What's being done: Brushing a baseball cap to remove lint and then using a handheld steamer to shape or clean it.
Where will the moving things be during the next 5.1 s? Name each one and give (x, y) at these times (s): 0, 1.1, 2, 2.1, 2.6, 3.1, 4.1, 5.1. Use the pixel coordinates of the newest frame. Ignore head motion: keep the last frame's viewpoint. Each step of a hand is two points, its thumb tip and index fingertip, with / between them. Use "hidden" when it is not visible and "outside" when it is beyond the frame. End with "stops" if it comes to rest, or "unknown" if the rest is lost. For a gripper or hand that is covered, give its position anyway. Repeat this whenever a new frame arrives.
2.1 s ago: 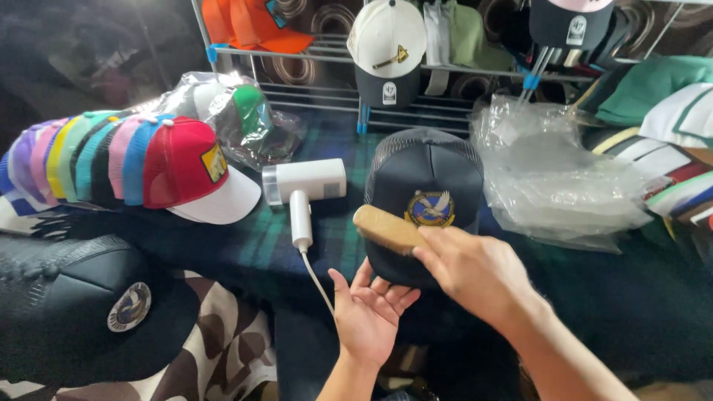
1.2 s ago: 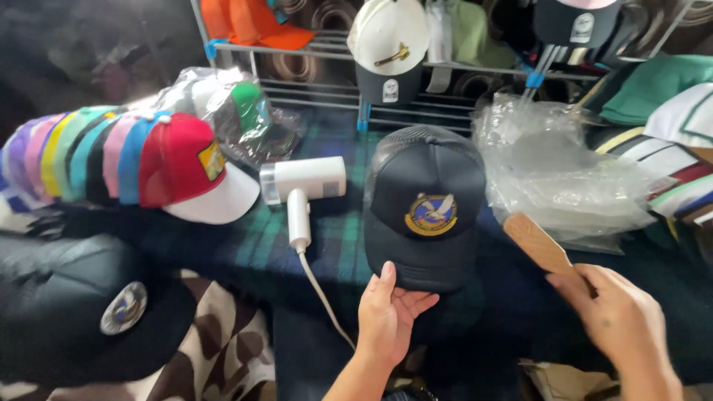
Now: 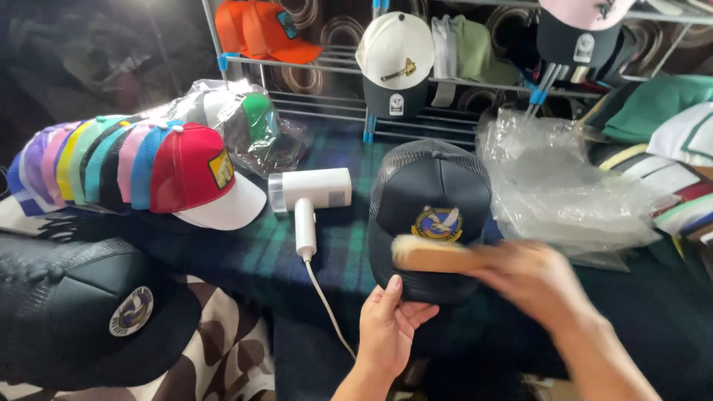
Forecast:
wooden brush: (443, 257) (454, 174) (473, 258) (519, 249) (389, 288) (551, 264) (462, 163) (465, 146)
left hand: (397, 278)/(408, 282) (397, 277)/(415, 275) (397, 276)/(410, 275) (398, 275)/(411, 281) (394, 294)/(401, 286) (394, 285)/(398, 292) (412, 237)/(405, 253) (479, 209)/(473, 188)
right hand: (478, 274)/(473, 262) (471, 199)/(489, 204) (488, 286)/(501, 293) (530, 279)/(543, 295) (403, 305)/(426, 300) (567, 292)/(571, 290) (493, 199)/(485, 167) (486, 172)/(478, 176)

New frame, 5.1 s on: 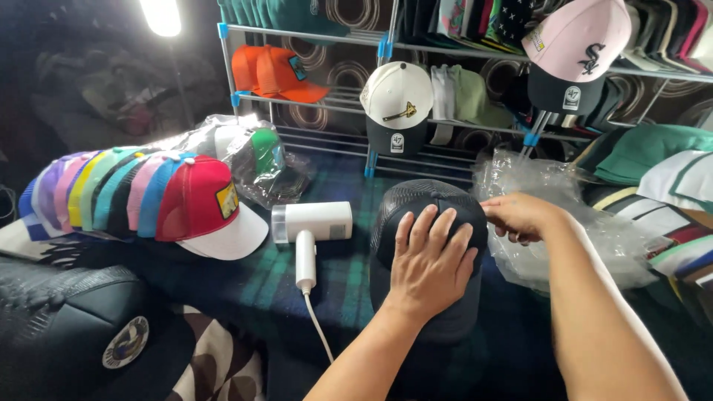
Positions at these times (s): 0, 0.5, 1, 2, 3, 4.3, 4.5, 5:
wooden brush: (462, 185) (463, 179) (469, 193) (490, 227) (450, 175) (448, 177) (374, 193) (400, 178)
left hand: (475, 248)/(469, 226) (476, 249)/(469, 226) (476, 249)/(469, 228) (474, 248)/(469, 224) (417, 169)/(437, 179) (433, 180)/(434, 180) (360, 199)/(356, 203) (379, 193)/(386, 178)
right hand: (482, 210)/(475, 214) (484, 192)/(477, 190) (498, 215)/(490, 196) (505, 245)/(492, 244) (431, 246)/(439, 224) (433, 250)/(442, 227) (433, 249)/(441, 229) (429, 247)/(443, 222)

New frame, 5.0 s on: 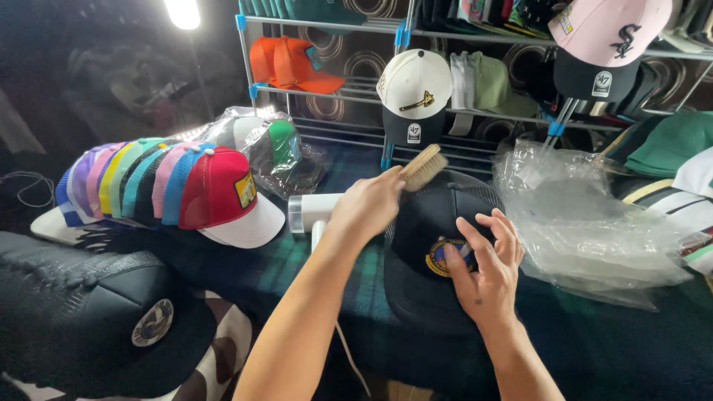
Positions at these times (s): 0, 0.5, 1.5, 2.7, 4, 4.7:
wooden brush: (417, 172) (411, 200) (455, 201) (432, 149) (387, 290) (562, 316)
left hand: (395, 187)/(402, 172) (393, 226)/(387, 196) (422, 211)/(441, 195) (400, 178)/(404, 173) (386, 326)/(379, 329) (400, 301)/(418, 289)
right hand: (447, 243)/(461, 217) (453, 243)/(462, 217) (453, 251)/(459, 224) (455, 253)/(477, 227) (393, 358)/(381, 312) (584, 347)/(592, 356)

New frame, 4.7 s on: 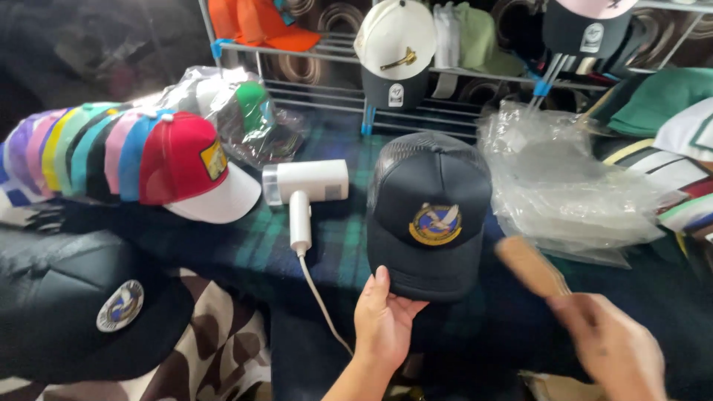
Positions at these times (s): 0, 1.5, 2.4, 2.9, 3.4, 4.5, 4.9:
wooden brush: (540, 276) (584, 282) stops
white handheld steamer: (304, 188) (304, 188) (301, 161) (430, 57) (491, 75) (420, 68) (439, 66)
left hand: (381, 268)/(400, 255) (399, 280)/(402, 274) (311, 194)/(294, 187) (370, 77)/(369, 65) (440, 76)/(440, 65) (367, 67)/(376, 54) (394, 60)/(401, 48)
right hand: (559, 305)/(565, 312) (483, 206)/(495, 170) (461, 196)/(473, 161) (452, 207)/(462, 171) stops

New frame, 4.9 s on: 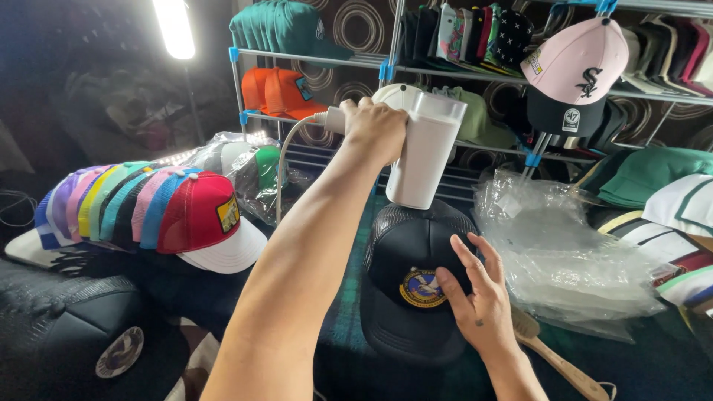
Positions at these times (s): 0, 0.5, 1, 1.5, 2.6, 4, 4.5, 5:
white handheld steamer: (423, 150) (473, 163) (433, 155) (386, 154) (338, 187) (316, 239) (318, 220) (387, 158)
left hand: (390, 138)/(397, 129) (443, 166)/(443, 144) (403, 146)/(404, 137) (356, 155)/(358, 148) (312, 218)/(308, 208) (328, 273)/(311, 272) (313, 259)/(303, 255) (356, 177)/(353, 161)
right hand: (442, 277)/(452, 239) (443, 278)/(453, 240) (442, 277)/(452, 239) (440, 275)/(450, 240) (443, 219)/(436, 212) (438, 210)/(431, 205) (441, 213)/(435, 206) (431, 210)/(429, 198)

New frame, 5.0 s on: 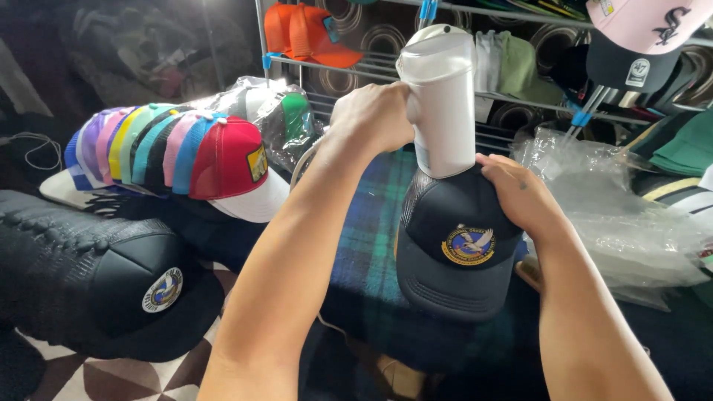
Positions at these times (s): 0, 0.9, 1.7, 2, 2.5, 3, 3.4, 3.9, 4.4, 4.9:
white handheld steamer: (440, 106) (369, 169) (535, 106) (473, 93) (571, 93) (601, 150) (561, 112) (519, 103) (582, 199) (587, 155)
navy trucker cap with eagle patch: (462, 236) (460, 223) (468, 217) (469, 218) (475, 230) (475, 230) (461, 234) (457, 240) stops
left hand: (408, 125)/(402, 107) (357, 194)/(358, 196) (499, 101)/(496, 97) (435, 92)/(433, 90) (559, 141)/(530, 137) (532, 167)/(517, 168) (468, 143)/(467, 162) (447, 142)/(437, 130) (453, 149)/(463, 157) (456, 147)/(464, 155)
right hand: (481, 166)/(477, 153) (516, 163)/(502, 159) (524, 193)/(518, 188) (522, 192)/(513, 187) (597, 133)/(547, 138) (606, 200)/(591, 191) (577, 126)/(578, 99) (537, 104)/(539, 107) (604, 214)/(587, 231) (600, 175)/(609, 161)

